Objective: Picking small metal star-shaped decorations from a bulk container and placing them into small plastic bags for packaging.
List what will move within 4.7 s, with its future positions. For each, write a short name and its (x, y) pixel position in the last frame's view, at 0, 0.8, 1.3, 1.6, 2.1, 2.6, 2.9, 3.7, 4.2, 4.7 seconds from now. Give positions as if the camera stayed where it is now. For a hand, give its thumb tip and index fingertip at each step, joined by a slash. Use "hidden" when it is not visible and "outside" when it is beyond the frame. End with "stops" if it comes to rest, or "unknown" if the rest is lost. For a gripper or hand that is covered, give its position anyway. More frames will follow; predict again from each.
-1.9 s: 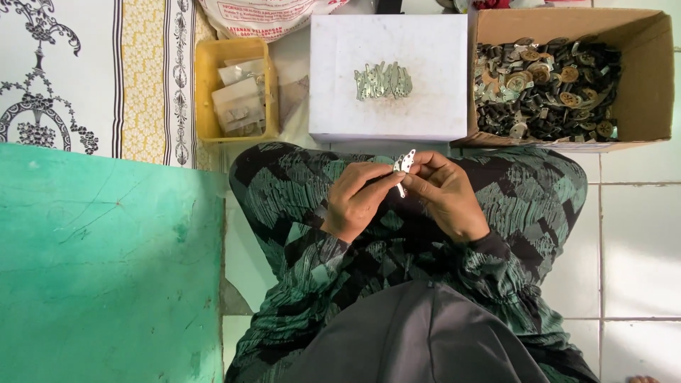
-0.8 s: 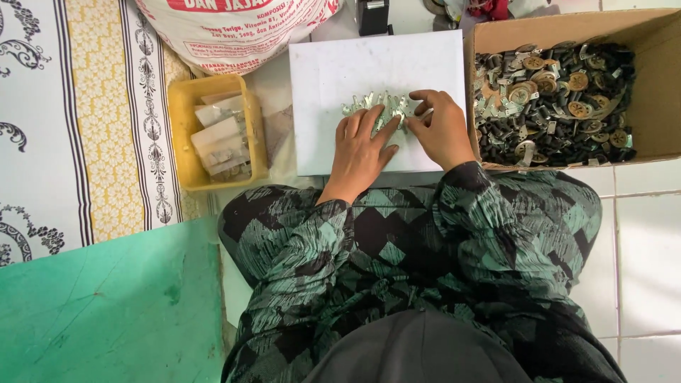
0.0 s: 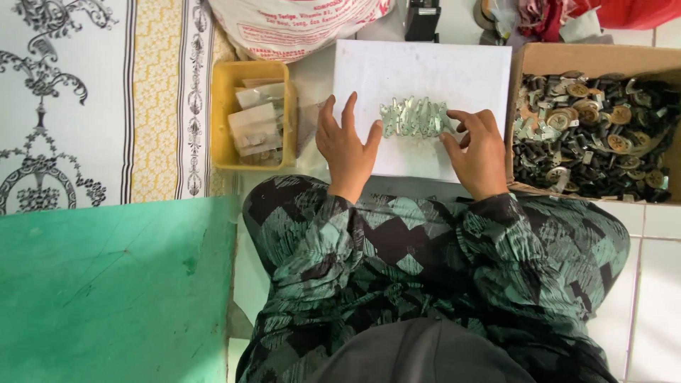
clear plastic bag: hidden hidden hidden (303, 119) (389, 178) (453, 246) (470, 218) (392, 196) (372, 208) (399, 224)
left hand: (377, 123)/(354, 95) (333, 151)/(333, 159) (321, 138)/(322, 142) (308, 137)/(295, 129) (365, 191)/(373, 191) (421, 269)/(418, 243) (392, 233)/(395, 230) (341, 180)/(318, 162) (417, 233)/(379, 199) (384, 220)/(393, 219)
right hand: (446, 135)/(452, 114) (331, 129)/(326, 123) (321, 111)/(325, 116) (308, 104)/(311, 100) (426, 143)/(413, 163) (524, 184)/(528, 185) (571, 181)/(566, 185) (442, 204)/(454, 193) (385, 219)/(404, 200) (400, 228)/(412, 212)

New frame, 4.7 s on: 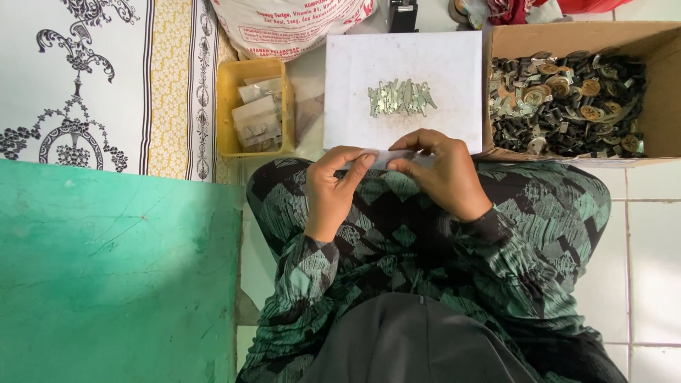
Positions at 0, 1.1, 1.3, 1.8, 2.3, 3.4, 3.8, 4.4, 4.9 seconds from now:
clear plastic bag: (383, 160) (385, 153) (382, 157) (348, 131) (357, 121) (384, 104) (396, 110) (371, 104) (379, 95)
small stack of flat silver metal pieces: (427, 97) (427, 97) (427, 97) (420, 97) (416, 92) (441, 79) (398, 87) hidden hidden
left hand: (369, 154)/(376, 153) (395, 186)/(371, 157) (369, 163)/(362, 155) (346, 120)/(324, 99) (363, 110)/(360, 90) (382, 81)/(383, 81) (389, 74)/(393, 77) (371, 62)/(377, 65) (368, 59)/(363, 31)
right hand: (384, 166)/(394, 152) (392, 162)/(398, 165) (389, 163)/(398, 161) (416, 87)/(429, 80) (422, 98)/(421, 89) (443, 67)/(442, 61) (398, 89)/(392, 78) (392, 104)/(390, 82) (380, 53)/(390, 55)

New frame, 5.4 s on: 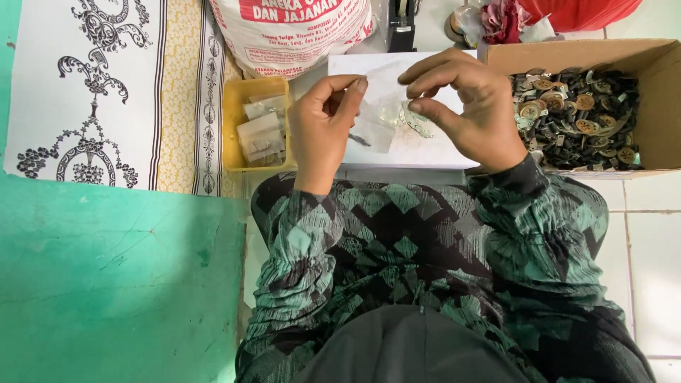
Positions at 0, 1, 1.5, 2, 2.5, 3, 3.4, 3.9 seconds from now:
clear plastic bag: (378, 117) (391, 113) (392, 117) (389, 120) (443, 96) (450, 93) (394, 107) (381, 124)
left hand: (361, 85)/(363, 83) (369, 83)/(370, 83) (387, 79)/(390, 78) (353, 74)/(360, 58) (388, 147)/(391, 121) (371, 145)/(374, 132) (339, 121)/(342, 101) (367, 100)/(366, 88)
right hand: (406, 103)/(412, 92) (421, 115)/(420, 105) (401, 90)/(406, 80) (396, 89)/(402, 91) (512, 12)/(515, 13) (525, 33)/(531, 32) (404, 119)/(401, 113) (396, 121)/(390, 113)

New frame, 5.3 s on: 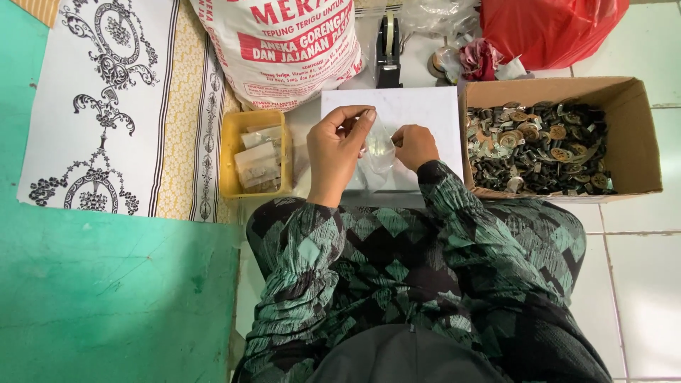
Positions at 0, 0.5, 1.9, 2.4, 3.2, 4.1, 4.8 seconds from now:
clear plastic bag: (375, 154) (373, 155) (369, 139) (376, 141) (382, 145) (382, 147) (365, 148)
left hand: (371, 112)/(371, 112) (375, 108)/(377, 109) (359, 97)/(366, 96) (363, 104)/(367, 103) (371, 107)/(374, 108) (376, 102)/(383, 103) (342, 110)/(347, 93)
right hand: (394, 147)/(394, 141) (407, 112)/(412, 100) (391, 139)/(380, 128) (392, 146)/(391, 141) (400, 147)/(405, 148) (383, 120)/(396, 115) (371, 129)/(382, 132)

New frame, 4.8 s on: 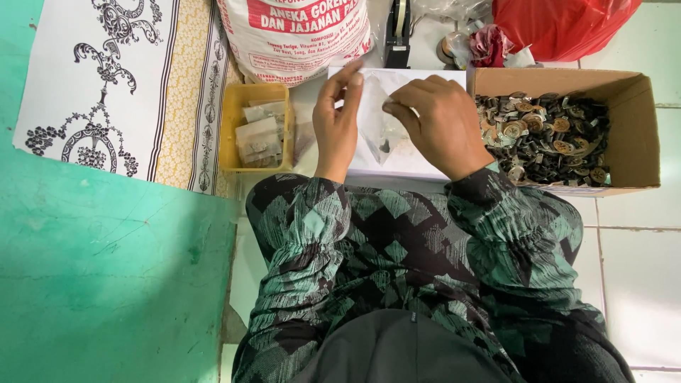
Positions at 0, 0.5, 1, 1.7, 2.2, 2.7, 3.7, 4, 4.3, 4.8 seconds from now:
clear plastic bag: (378, 122) (434, 96) (451, 130) (449, 145) (453, 144) (412, 122) (388, 104) (396, 107) (393, 110) (390, 112)
left hand: (358, 80)/(362, 65) (370, 153)/(378, 130) (384, 168)/(390, 153) (396, 175)/(389, 186) (381, 170)/(389, 187) (357, 144)/(343, 122) (376, 74)/(376, 78) (386, 78)/(386, 81) (382, 81)/(381, 83) (382, 84)/(383, 85)
right hand: (385, 103)/(396, 107) (490, 60)/(489, 60) (512, 107)/(507, 109) (502, 118)/(498, 125) (511, 117)/(507, 122) (436, 120)/(437, 115) (399, 138)/(397, 130) (401, 139)/(405, 133) (413, 148)/(416, 124) (413, 140)/(412, 132)

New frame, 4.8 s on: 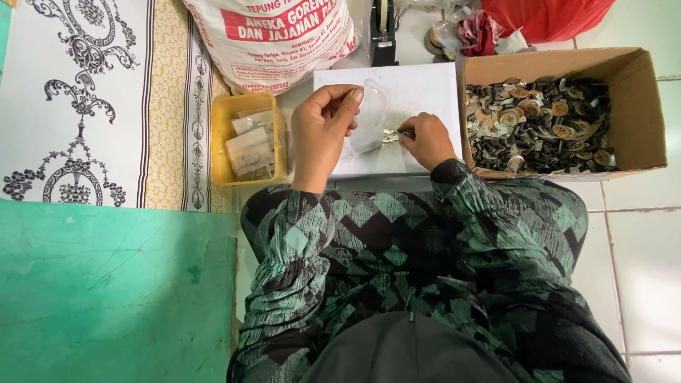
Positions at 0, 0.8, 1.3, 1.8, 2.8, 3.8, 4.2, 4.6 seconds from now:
clear plastic bag: (368, 119) (358, 123) (356, 119) (360, 126) (362, 121) (376, 125) (411, 114) (400, 125)
left hand: (356, 92)/(359, 92) (350, 87)/(358, 88) (344, 90)/(351, 86) (343, 97)/(349, 99) (348, 94)/(352, 94) (376, 173)/(365, 140) (359, 149)/(362, 136) (361, 163)/(356, 140)
right hand: (403, 139)/(402, 130) (357, 92)/(366, 79) (404, 67)/(403, 63) (393, 144)/(402, 126) (404, 107)/(409, 92) (378, 81)/(386, 83) (461, 40)/(465, 49) (435, 65)/(432, 65)

